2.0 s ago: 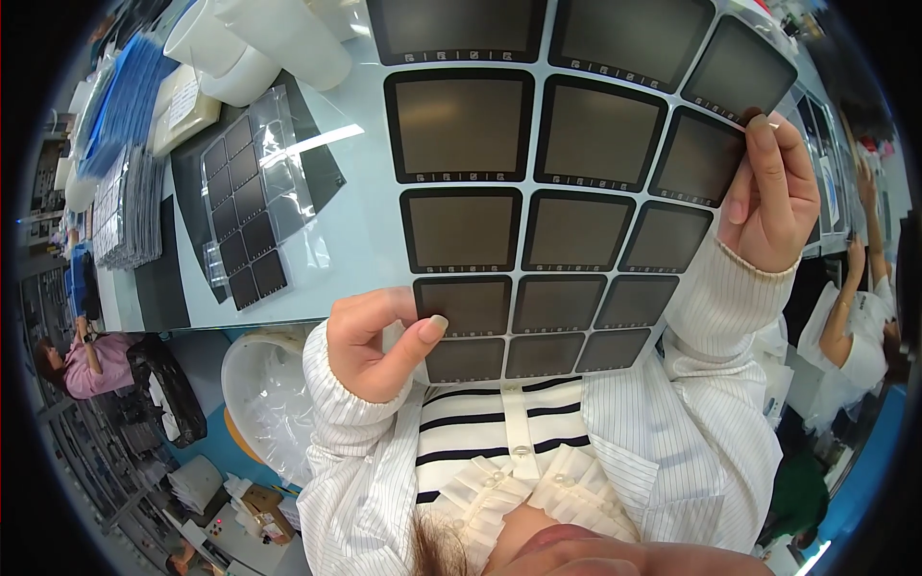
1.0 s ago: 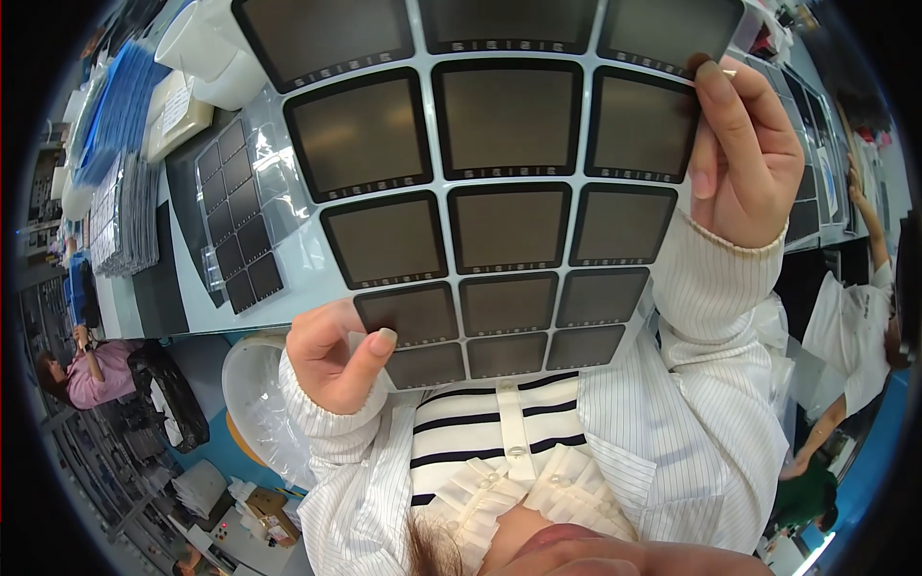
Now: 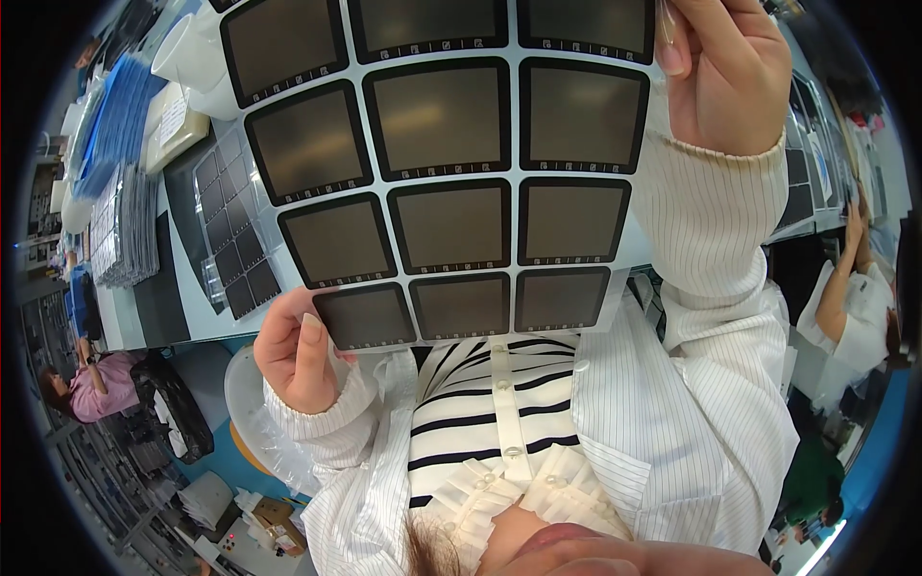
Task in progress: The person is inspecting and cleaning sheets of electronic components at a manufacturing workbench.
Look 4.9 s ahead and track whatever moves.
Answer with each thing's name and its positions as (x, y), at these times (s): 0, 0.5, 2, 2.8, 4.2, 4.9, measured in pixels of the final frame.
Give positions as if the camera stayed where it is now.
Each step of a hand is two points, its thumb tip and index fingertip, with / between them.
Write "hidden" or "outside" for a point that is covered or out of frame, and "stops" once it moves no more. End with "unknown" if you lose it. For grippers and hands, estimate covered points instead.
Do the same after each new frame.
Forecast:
clear sheet of black display panels: (439, 118) (472, 118) (499, 62) (437, 46) (549, 65) (538, 89)
single black display panel: (364, 317) (387, 318) (383, 288) (345, 266) (462, 279) (438, 292)
left hand: (309, 322)/(322, 290) (334, 325)/(347, 299) (323, 285)/(304, 214) (271, 281)/(319, 262) (422, 303)/(419, 316) (405, 302)/(398, 339)

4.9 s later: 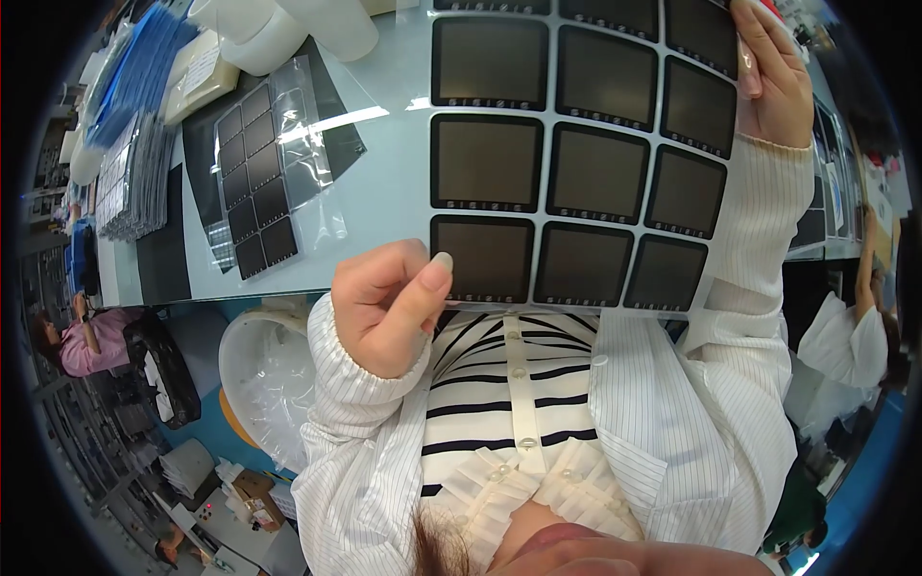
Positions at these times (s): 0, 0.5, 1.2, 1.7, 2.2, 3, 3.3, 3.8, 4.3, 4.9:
clear sheet of black display panels: (606, 76) (535, 149) (523, 184) (512, 202) (503, 206) (493, 204) (491, 205) (496, 209) (503, 213) (505, 212)
crumpled white wiping cloth: hidden hidden hidden hidden (687, 156) (567, 125) (548, 164) (571, 112) (480, 84) (485, 80)
single black display panel: (483, 259) (449, 289) (442, 318) (443, 321) (454, 311) (448, 308) (445, 308) (449, 310) (454, 311) (457, 312)
left hand: (443, 268)/(428, 307) (417, 294)/(407, 329) (419, 343)/(398, 359) (422, 346)/(395, 359) (442, 329)/(418, 344) (425, 291)/(414, 336) (423, 291)/(412, 338) (428, 291)/(417, 340) (431, 294)/(418, 341) (433, 297)/(420, 343)
right hand: (746, 4)/outside (647, 59)/(628, 52) (640, 84)/(622, 77) (618, 100)/(606, 102) (685, 116)/(699, 96) (566, 140)/(573, 122) (557, 168)/(564, 152) (561, 144)/(563, 129) (472, 108)/(479, 91) (472, 109)/(480, 90)

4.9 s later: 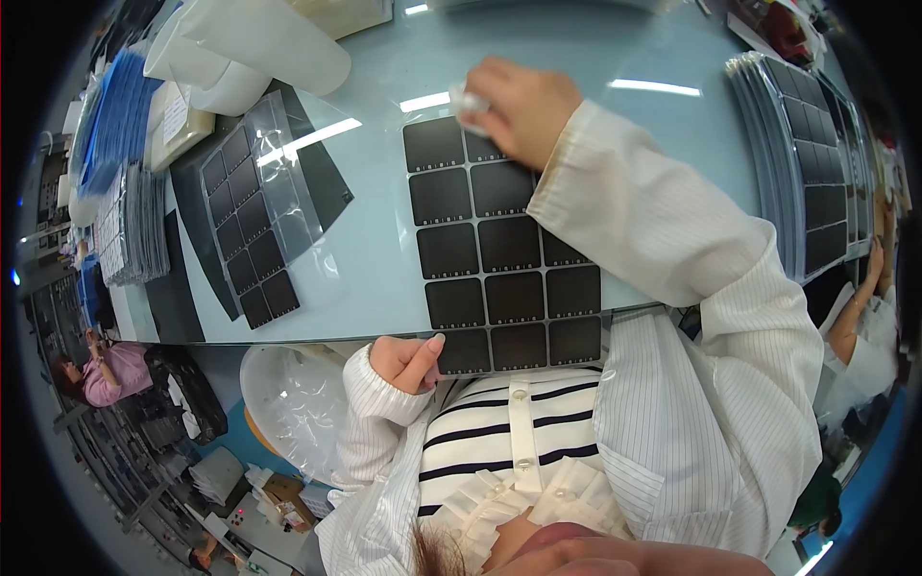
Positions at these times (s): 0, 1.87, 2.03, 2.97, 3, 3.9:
crumpled white wiping cloth: (471, 108) (479, 117) (445, 180) (403, 135) (399, 136) (505, 139)
right hand: (462, 139)/(468, 116) (463, 170)/(457, 150) (468, 180)/(458, 162) (415, 144)/(406, 125) (414, 143)/(405, 124) (511, 145)/(493, 127)

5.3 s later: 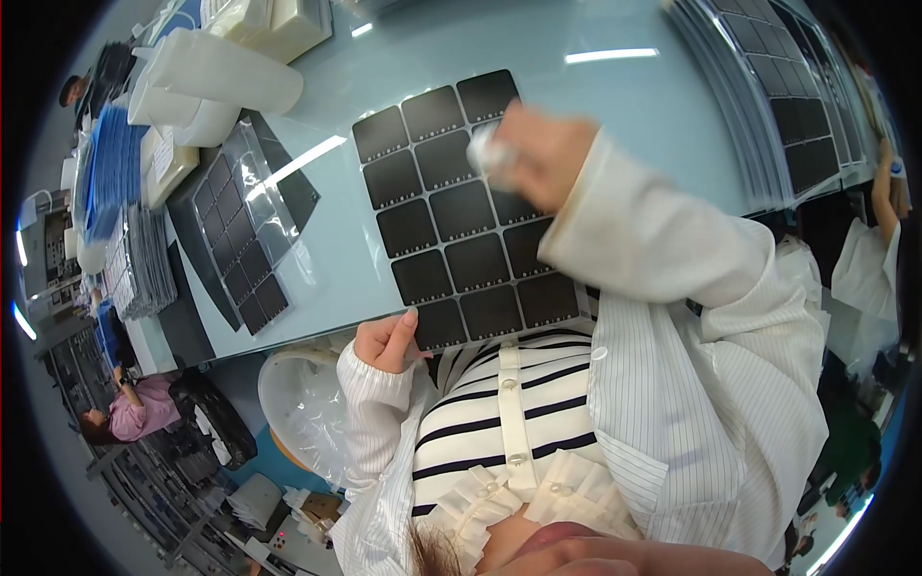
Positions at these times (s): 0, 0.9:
crumpled white wiping cloth: (491, 154) (644, 64)
left hand: (410, 312)/(418, 347) (409, 314)/(433, 330)
right hand: (500, 167)/(502, 149) (655, 306)/(639, 271)

